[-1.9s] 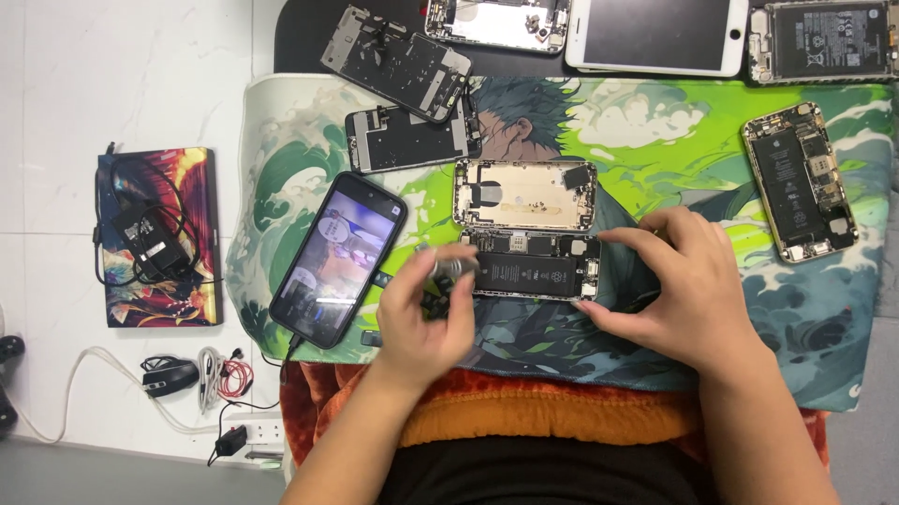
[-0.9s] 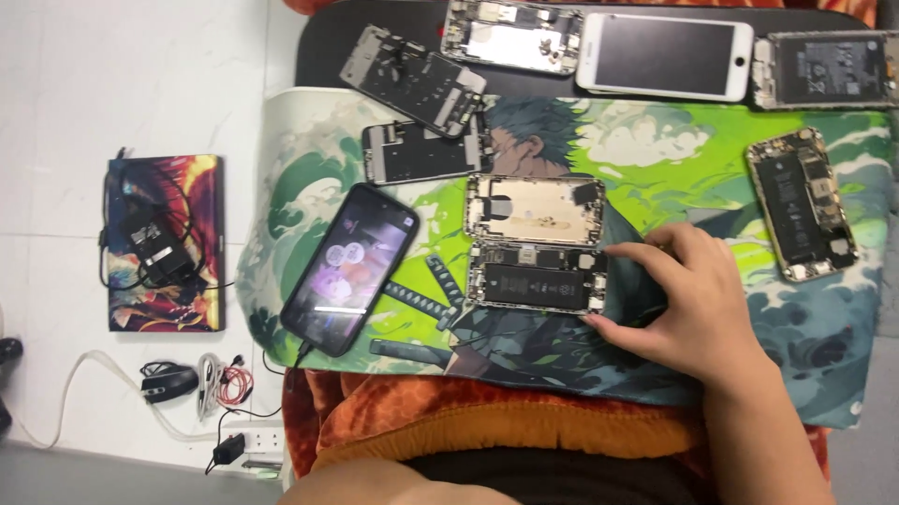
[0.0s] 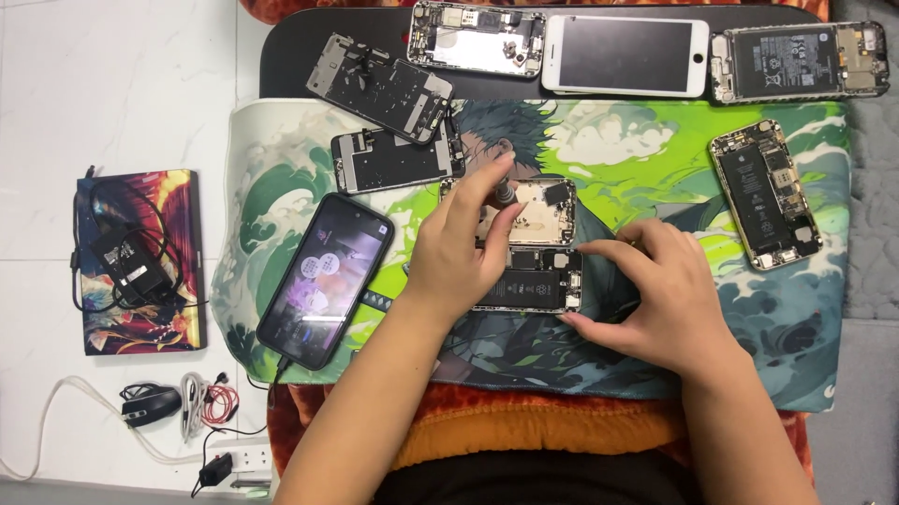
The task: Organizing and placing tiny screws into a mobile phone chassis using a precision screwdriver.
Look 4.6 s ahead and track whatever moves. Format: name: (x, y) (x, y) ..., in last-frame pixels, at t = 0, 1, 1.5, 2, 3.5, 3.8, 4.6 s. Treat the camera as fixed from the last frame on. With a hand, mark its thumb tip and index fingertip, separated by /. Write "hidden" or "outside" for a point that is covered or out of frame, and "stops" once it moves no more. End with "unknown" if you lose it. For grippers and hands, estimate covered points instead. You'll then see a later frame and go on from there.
grey precision screwdriver: (501, 195) (486, 189) stops
left hand: (513, 207)/(505, 166) (496, 208)/(482, 162) (493, 200)/(456, 150) (497, 201)/(459, 151) (490, 197)/(452, 149) (490, 198)/(454, 149) (494, 200)/(459, 150)
right hand: (567, 317)/(583, 250) (542, 225)/(528, 197) (526, 222)/(523, 211) (528, 218)/(528, 218) (533, 220)/(532, 222) stops

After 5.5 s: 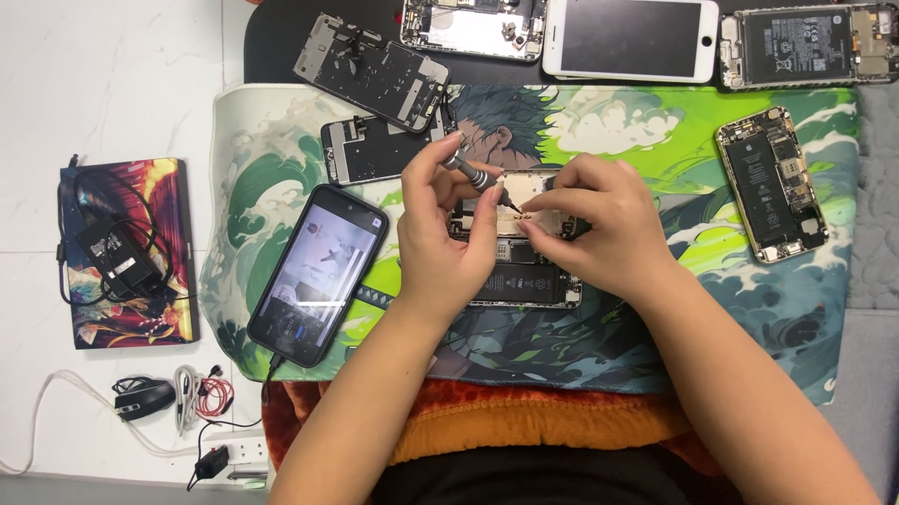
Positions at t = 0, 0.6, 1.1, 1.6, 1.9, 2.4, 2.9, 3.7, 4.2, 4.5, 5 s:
left hand: (490, 189)/(453, 138) (490, 189)/(461, 139) (493, 190)/(463, 140) (488, 189)/(448, 140) (487, 189)/(444, 140) (491, 192)/(450, 142) (493, 193)/(453, 143) (500, 198)/(461, 149) stops
right hand: (531, 211)/(528, 210) (541, 200)/(540, 201) (539, 209)/(537, 206) (526, 216)/(527, 213) (530, 213)/(527, 209) (531, 209)/(529, 208) (531, 211)/(527, 208) (527, 213)/(529, 214) (529, 213)/(531, 214) (527, 215)/(528, 214) (574, 211)/(572, 204)

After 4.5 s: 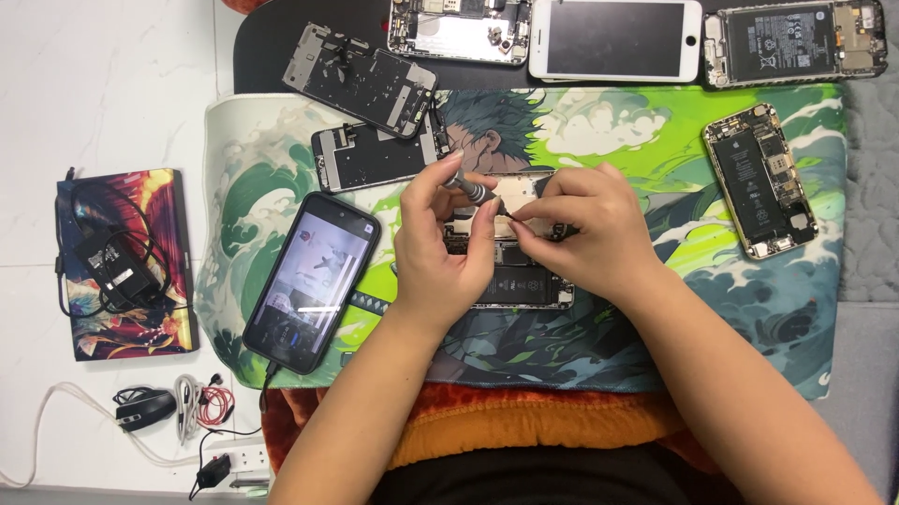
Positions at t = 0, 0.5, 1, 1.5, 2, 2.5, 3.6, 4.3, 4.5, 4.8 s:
grey precision screwdriver: (478, 194) (477, 193) (552, 241) (566, 250) (560, 249) (572, 262) (567, 253) stops
left hand: (489, 204)/(454, 156) (488, 206)/(452, 157) (570, 253)/(563, 207) (586, 259)/(585, 216) (579, 261)/(562, 216) (585, 270)/(586, 236) (585, 263)/(582, 225) stops
right hand: (516, 218)/(517, 217) (561, 213)/(559, 206) (582, 297)/(595, 260) (563, 306)/(581, 242) (579, 275)/(576, 268) (578, 270)/(578, 268) (566, 306)/(585, 242) stops

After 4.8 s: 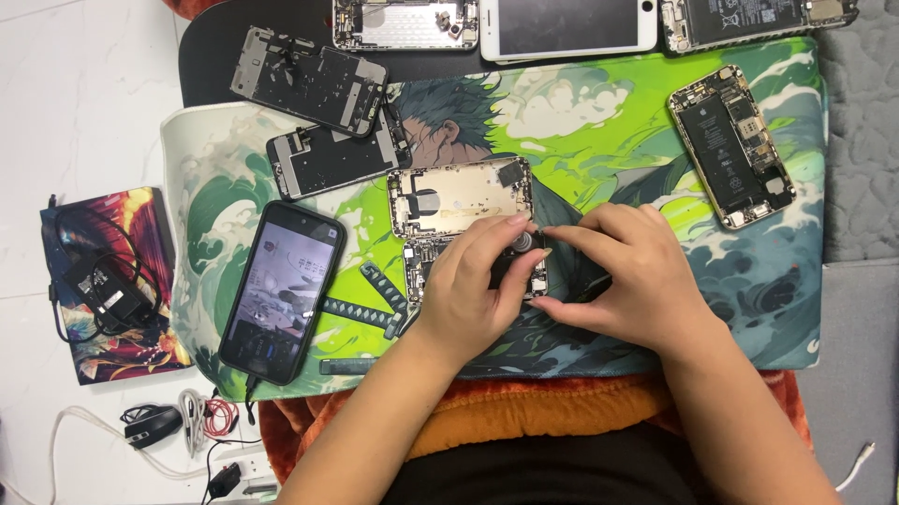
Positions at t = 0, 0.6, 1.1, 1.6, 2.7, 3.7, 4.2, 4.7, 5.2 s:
grey precision screwdriver: (521, 243) (517, 246) (521, 248) (521, 247) (546, 258) (554, 268) (541, 277) (536, 270) (544, 273)
left hand: (539, 251)/(526, 215) (540, 255)/(520, 221) (541, 254)/(523, 223) (541, 254)/(527, 221) (554, 270)/(580, 249) (580, 297)/(588, 269) (562, 272)/(580, 278) (552, 266)/(569, 272) (564, 275)/(578, 278)
right hand: (537, 296)/(549, 229) (538, 282)/(548, 237) (543, 259)/(544, 250) (537, 293)/(547, 229) (539, 294)/(553, 234) (542, 286)/(553, 233) (548, 278)/(546, 236) stops

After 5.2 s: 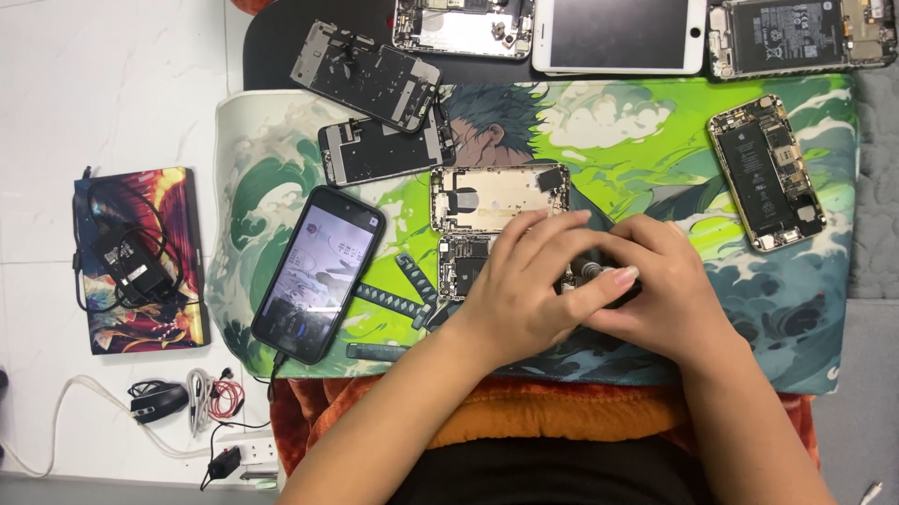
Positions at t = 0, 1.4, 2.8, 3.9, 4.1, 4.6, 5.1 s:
grey precision screwdriver: (586, 272) (585, 266) (470, 193) (520, 209) (520, 209) (520, 209) (535, 227)
left hand: (602, 277)/(623, 277) (601, 276)/(614, 265) (484, 206)/(449, 167) (534, 227)/(486, 169) (535, 227)/(488, 170) (535, 229)/(488, 172) (551, 250)/(523, 193)
right hand: (583, 284)/(581, 244) (583, 289)/(585, 248) (566, 297)/(581, 234) (566, 253)/(566, 245) (570, 250)/(567, 245) (571, 252)/(567, 247) (573, 297)/(587, 231)

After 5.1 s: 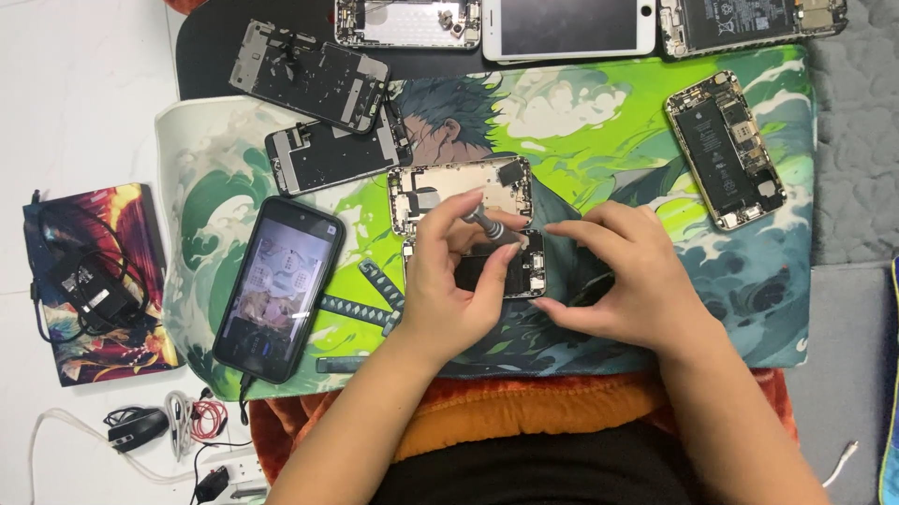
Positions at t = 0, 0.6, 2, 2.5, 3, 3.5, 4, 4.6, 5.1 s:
grey precision screwdriver: (492, 227) (520, 246) (544, 282) (545, 275) stops
left hand: (511, 249)/(475, 194) (533, 258)/(527, 213) (563, 286)/(584, 279) (559, 291)/(583, 274) (553, 283)/(573, 269) (561, 296)/(584, 278) (553, 283)/(577, 273) stops

